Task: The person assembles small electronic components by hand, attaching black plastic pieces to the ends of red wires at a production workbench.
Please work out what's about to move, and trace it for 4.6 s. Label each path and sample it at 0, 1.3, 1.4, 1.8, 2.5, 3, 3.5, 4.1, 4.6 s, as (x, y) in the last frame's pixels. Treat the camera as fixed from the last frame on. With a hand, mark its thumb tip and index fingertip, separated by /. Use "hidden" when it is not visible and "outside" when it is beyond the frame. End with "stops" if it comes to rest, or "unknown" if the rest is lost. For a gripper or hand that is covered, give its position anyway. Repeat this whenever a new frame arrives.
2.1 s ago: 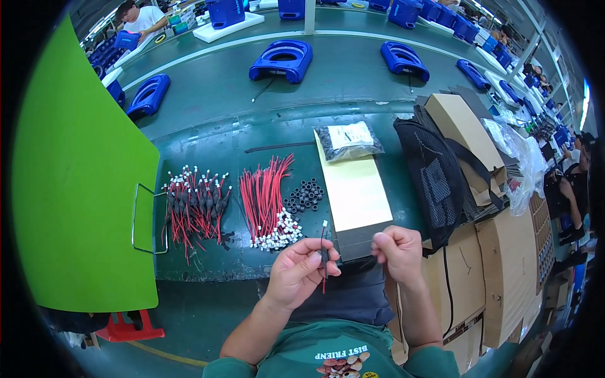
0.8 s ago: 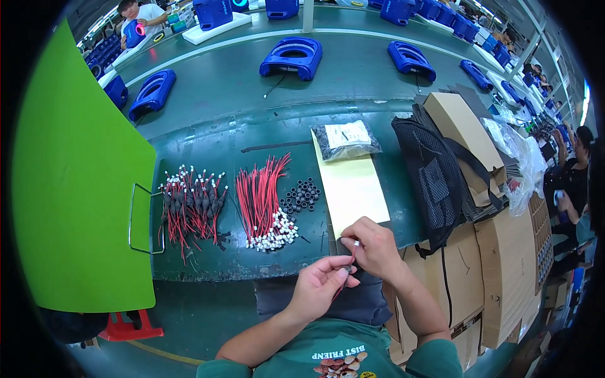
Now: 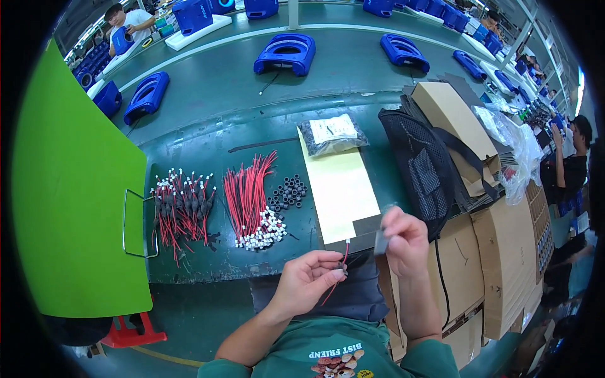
red and black wire with white connector and black ring: (342, 268) (319, 259) (318, 258) (327, 252) (324, 255) (322, 248) (325, 253) (322, 261) (311, 259)
dark grey adhesive foam strip: (382, 238) (324, 253) (323, 253) (330, 249) (326, 255) (322, 246) (325, 253) (322, 261) (310, 258)
left hand: (338, 272)/(339, 252) (313, 258)/(310, 248) (312, 257)/(307, 243) (303, 246)/(296, 227) (328, 262)/(325, 240) (324, 251)/(320, 238) (314, 251)/(317, 242) (313, 259)/(325, 265) (304, 256)/(321, 266)
right hand: (383, 237)/(384, 233) (337, 260)/(334, 249) (337, 260)/(335, 254) (338, 261)/(339, 253) (337, 256)/(336, 248) (336, 249)/(336, 239) (332, 252)/(326, 241) (327, 256)/(322, 254) (324, 246)/(315, 253)

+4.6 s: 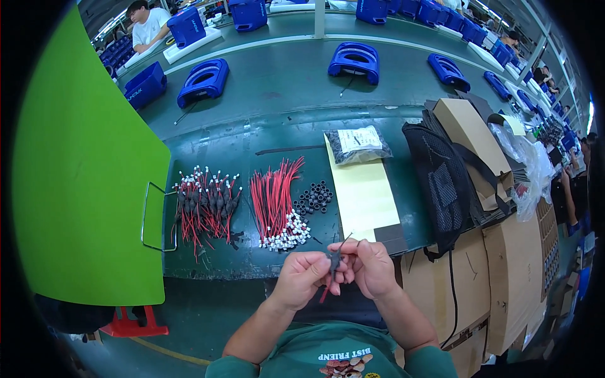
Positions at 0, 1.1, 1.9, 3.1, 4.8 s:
red and black wire with white connector and black ring: (335, 262) (319, 234) (321, 249) (317, 267) (172, 197)
dark grey adhesive foam strip: (335, 261) (318, 233) (321, 248) (317, 267) hidden
left hand: (328, 259)/(344, 269) (304, 249)/(320, 235) (328, 263)/(327, 239) (297, 256)/(320, 257) (168, 188)/(165, 185)
right hand: (349, 250)/(339, 256) (333, 265)/(331, 264) (341, 259)/(342, 268) (349, 260)/(347, 271) unknown

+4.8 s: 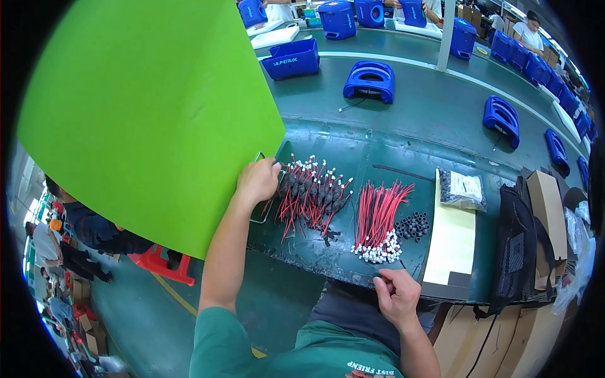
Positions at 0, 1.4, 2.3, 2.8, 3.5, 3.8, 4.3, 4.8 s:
left hand: (276, 164)/(272, 161) (406, 289)/(404, 293) (413, 300)/(426, 293) (414, 297)/(427, 291) (411, 291)/(419, 285) (411, 303)/(418, 289) (411, 304)/(419, 286) (411, 303)/(419, 282)

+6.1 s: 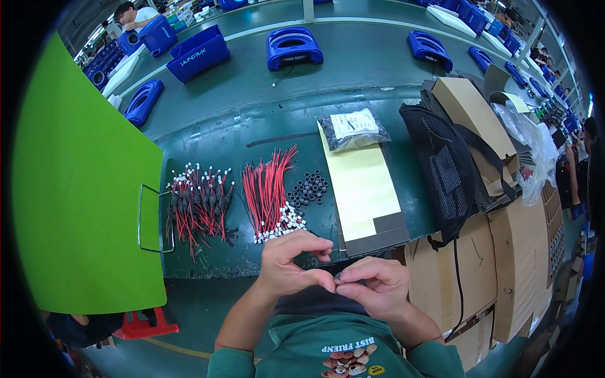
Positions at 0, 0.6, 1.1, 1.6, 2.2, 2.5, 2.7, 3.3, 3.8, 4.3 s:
left hand: (336, 287)/(329, 243) (320, 272)/(321, 252) (318, 254)/(327, 239) (319, 257)/(328, 230) (320, 258)/(331, 239) (319, 255)/(331, 239) (315, 253)/(329, 240) (311, 250)/(325, 236) (319, 257)/(324, 247) (318, 256)/(330, 248)
right hand: (339, 289)/(346, 278) (350, 281)/(348, 277) (338, 272)/(342, 261) (338, 271)/(340, 266) (336, 270)/(338, 267) (335, 269)/(339, 267) (334, 269)/(339, 267) (340, 266)/(349, 263) (344, 272)/(346, 256) (339, 269)/(343, 252)

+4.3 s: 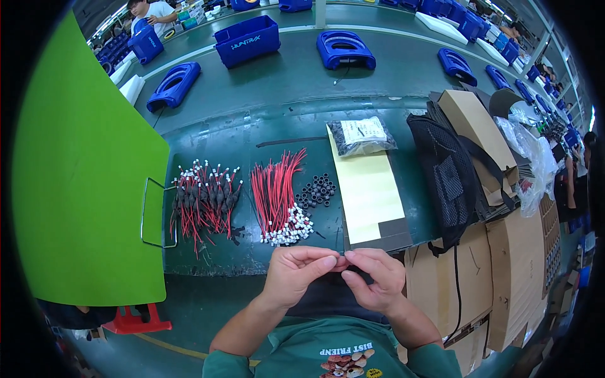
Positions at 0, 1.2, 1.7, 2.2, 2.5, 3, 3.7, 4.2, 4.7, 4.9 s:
small grey foam scrap: hidden hidden (322, 272) (342, 282) (344, 277) (346, 280) (347, 277) (347, 278) (347, 271) (346, 276)
left hand: (326, 256)/(337, 249) (343, 268)/(341, 249) (327, 268)/(350, 252) (338, 283)/(345, 243) (343, 281)/(349, 246) (343, 279)/(356, 252) (344, 278)/(357, 254) (342, 279)/(355, 250) (342, 277)/(349, 247) (343, 275)/(348, 245)
right hand: (346, 270)/(351, 253) (356, 263)/(357, 267) (360, 265)/(361, 258) (334, 294)/(340, 289) (334, 291)/(343, 286) (335, 291)/(345, 288) (335, 290)/(346, 286) stops

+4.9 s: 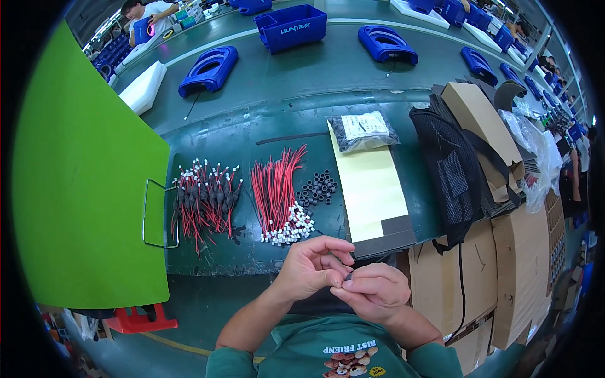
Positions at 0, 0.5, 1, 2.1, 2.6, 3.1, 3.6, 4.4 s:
small grey foam scrap: (348, 277) (348, 278) (349, 277) (342, 287) (343, 289) (345, 281) (346, 288) (345, 288)

